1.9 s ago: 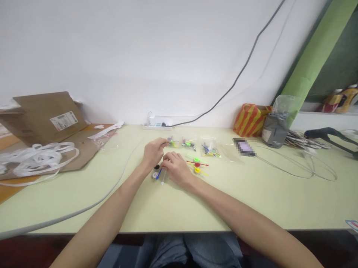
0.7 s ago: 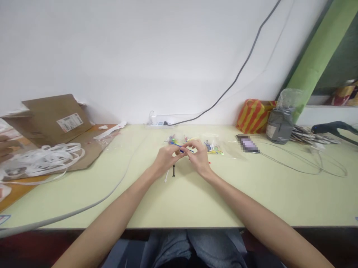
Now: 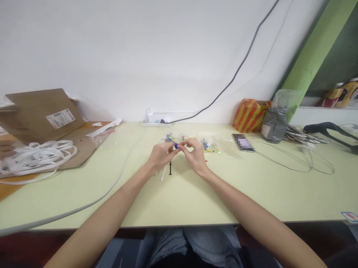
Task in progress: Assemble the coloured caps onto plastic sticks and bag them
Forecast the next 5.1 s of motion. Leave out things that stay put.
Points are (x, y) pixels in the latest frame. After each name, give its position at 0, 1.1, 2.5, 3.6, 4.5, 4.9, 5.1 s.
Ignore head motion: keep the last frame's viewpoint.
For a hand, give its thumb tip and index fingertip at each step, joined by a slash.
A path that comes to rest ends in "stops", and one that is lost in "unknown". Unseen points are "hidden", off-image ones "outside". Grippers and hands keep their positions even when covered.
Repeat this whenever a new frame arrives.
blue plastic stick: (177, 146) (178, 143) (179, 144) (179, 144) (176, 141) (179, 141) (186, 141)
blue round cap: (176, 147) (177, 144) (178, 145) (177, 145) (174, 142) (178, 142) (186, 142)
left hand: (180, 149)/(179, 149) (178, 148)/(184, 143) (180, 148)/(181, 150) (182, 148)/(182, 149) (177, 145)/(179, 143) (175, 143)/(181, 144) (169, 139)/(175, 137)
right hand: (179, 144)/(179, 147) (180, 146)/(179, 147) (182, 143)/(180, 143) (181, 144)/(180, 143) (179, 146)/(178, 141) (180, 144)/(179, 142) (187, 145)/(186, 144)

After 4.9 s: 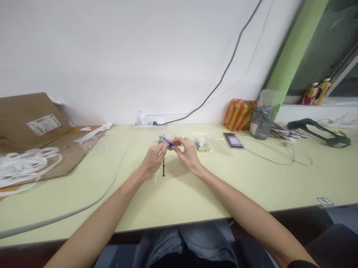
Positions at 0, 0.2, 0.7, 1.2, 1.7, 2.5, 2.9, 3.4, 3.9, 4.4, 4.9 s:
blue plastic stick: (170, 144) (177, 143) (183, 174) (187, 171) (191, 167) stops
blue round cap: (171, 144) (178, 144) (186, 175) hidden hidden (190, 168) stops
black plastic stick: (163, 167) (163, 167) (163, 167) (163, 167) (165, 178) (162, 173) (184, 139) (179, 144) stops
black round cap: hidden hidden hidden hidden hidden (152, 156) (177, 149) (179, 147) stops
left hand: (167, 145)/(174, 146) (161, 142)/(168, 139) (163, 143)/(167, 148) (161, 143)/(165, 147) (162, 146)/(164, 151) (156, 159)/(150, 159) (182, 149)/(180, 144) (181, 150)/(182, 149) (180, 149)/(181, 146) (181, 148)/(182, 144) (182, 150)/(184, 145)
right hand: (173, 145)/(171, 144) (180, 147)/(178, 145) (184, 175)/(176, 167) (179, 167)/(167, 162) (167, 171)/(167, 173) (165, 164)/(161, 169) (186, 140)/(185, 140) (182, 142)/(181, 143) (180, 144)/(179, 145) (180, 143)/(181, 144) (181, 144)/(184, 145)

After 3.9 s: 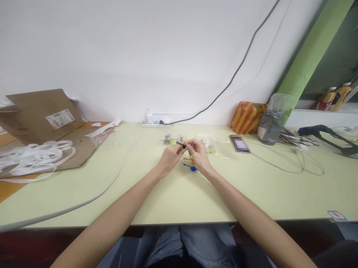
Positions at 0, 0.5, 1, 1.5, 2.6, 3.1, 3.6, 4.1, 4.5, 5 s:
black plastic stick: (183, 145) (185, 144) (187, 145) (183, 143) (201, 154) (204, 156) (208, 158) stops
black round cap: (184, 147) (184, 145) (185, 145) (181, 143) (202, 156) stops
white plastic stick: (162, 171) (162, 171) (162, 171) (162, 171) (162, 171) (162, 171) (163, 176) (164, 180) (170, 150) (180, 148)
white round cap: (156, 174) (156, 174) (156, 174) (156, 174) (156, 174) (158, 167) (160, 161) (167, 158) (174, 157) (182, 154)
left hand: (186, 149)/(187, 146) (187, 148)/(188, 144) (188, 150)/(190, 145) (185, 145)/(186, 142) (180, 149)/(185, 152) (161, 169)/(155, 168) (157, 162)/(155, 162) (174, 136)/(175, 134) (173, 143)/(173, 142) (187, 155)/(183, 155)
right hand: (186, 145)/(185, 145) (186, 143)/(187, 144) (187, 144)/(189, 145) (186, 144)/(185, 143) (204, 156)/(201, 156) (184, 161)/(180, 161) (167, 171)/(167, 172) (169, 174)/(167, 176) (176, 152)/(171, 155) (183, 147)/(181, 149)

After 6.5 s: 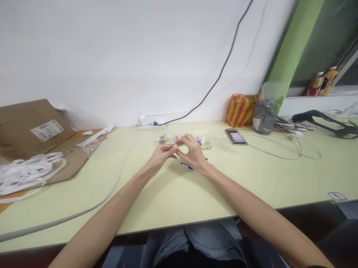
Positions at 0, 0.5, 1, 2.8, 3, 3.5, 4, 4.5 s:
white plastic stick: (174, 145) (173, 143) (195, 138) (207, 157) stops
white round cap: (175, 147) (174, 144) (196, 139) (207, 157) stops
left hand: (179, 148)/(181, 154) (180, 147)/(178, 150) (181, 151)/(186, 143) unknown
right hand: (178, 148)/(176, 146) (178, 146)/(173, 143) (196, 139)/(196, 140) unknown

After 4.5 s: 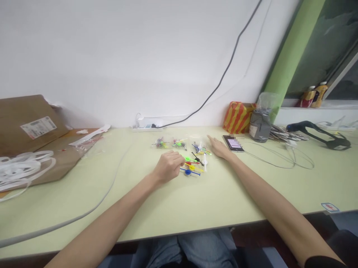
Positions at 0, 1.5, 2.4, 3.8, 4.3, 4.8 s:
white plastic stick: (205, 162) (205, 162) hidden hidden (206, 163) (205, 140)
white round cap: (205, 162) (205, 162) hidden hidden (205, 162) (204, 141)
clear plastic bag: (217, 150) (219, 127) (184, 146) (179, 151) (177, 149) (176, 148)
left hand: (177, 162)/(181, 168) (184, 158)/(190, 151) (172, 147)/(172, 150) (176, 159)/(181, 136) (172, 155)/(177, 135) (172, 153)/(177, 134)
right hand: (214, 146)/(209, 136) (226, 120)/(222, 121) (195, 143)/(197, 149) (189, 155)/(184, 152) (203, 159)/(211, 161) (207, 133)/(208, 139)

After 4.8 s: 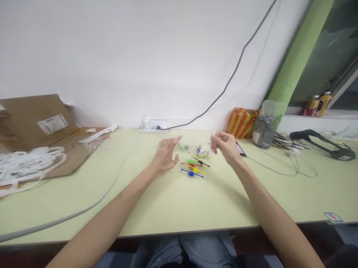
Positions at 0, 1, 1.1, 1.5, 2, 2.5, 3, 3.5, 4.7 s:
black plastic stick: (201, 162) (201, 162) (201, 162) (201, 162) (201, 162) (202, 154) (204, 136) (194, 153) (180, 144)
black round cap: (200, 162) (200, 162) (200, 162) (200, 162) (200, 162) (203, 154) (205, 135) (194, 152) (180, 145)
white plastic stick: (210, 144) (185, 154) (183, 154) (180, 151) (175, 148) (170, 145) (179, 161) (178, 168) (174, 149)
white round cap: (209, 144) (185, 154) (183, 154) (180, 152) (176, 149) (172, 146) (179, 160) (179, 167) (174, 149)
clear plastic bag: (181, 150) (181, 151) (182, 151) (182, 150) (177, 135) (175, 138) (182, 156) (180, 166) (177, 139)
left hand: (176, 155)/(182, 137) (180, 157)/(182, 137) (182, 158)/(184, 139) (182, 158)/(182, 138) (172, 145)/(171, 133) (180, 149)/(178, 142) (184, 162)/(188, 154) (184, 173)/(193, 158) (184, 152)/(180, 138)
right hand: (212, 137)/(212, 143) (193, 153)/(187, 156) (191, 154)/(183, 156) (185, 164)/(180, 157) (201, 150)/(198, 145) (210, 153)/(209, 157) (219, 136)/(212, 137) (203, 144)/(198, 148) (194, 163)/(196, 166)

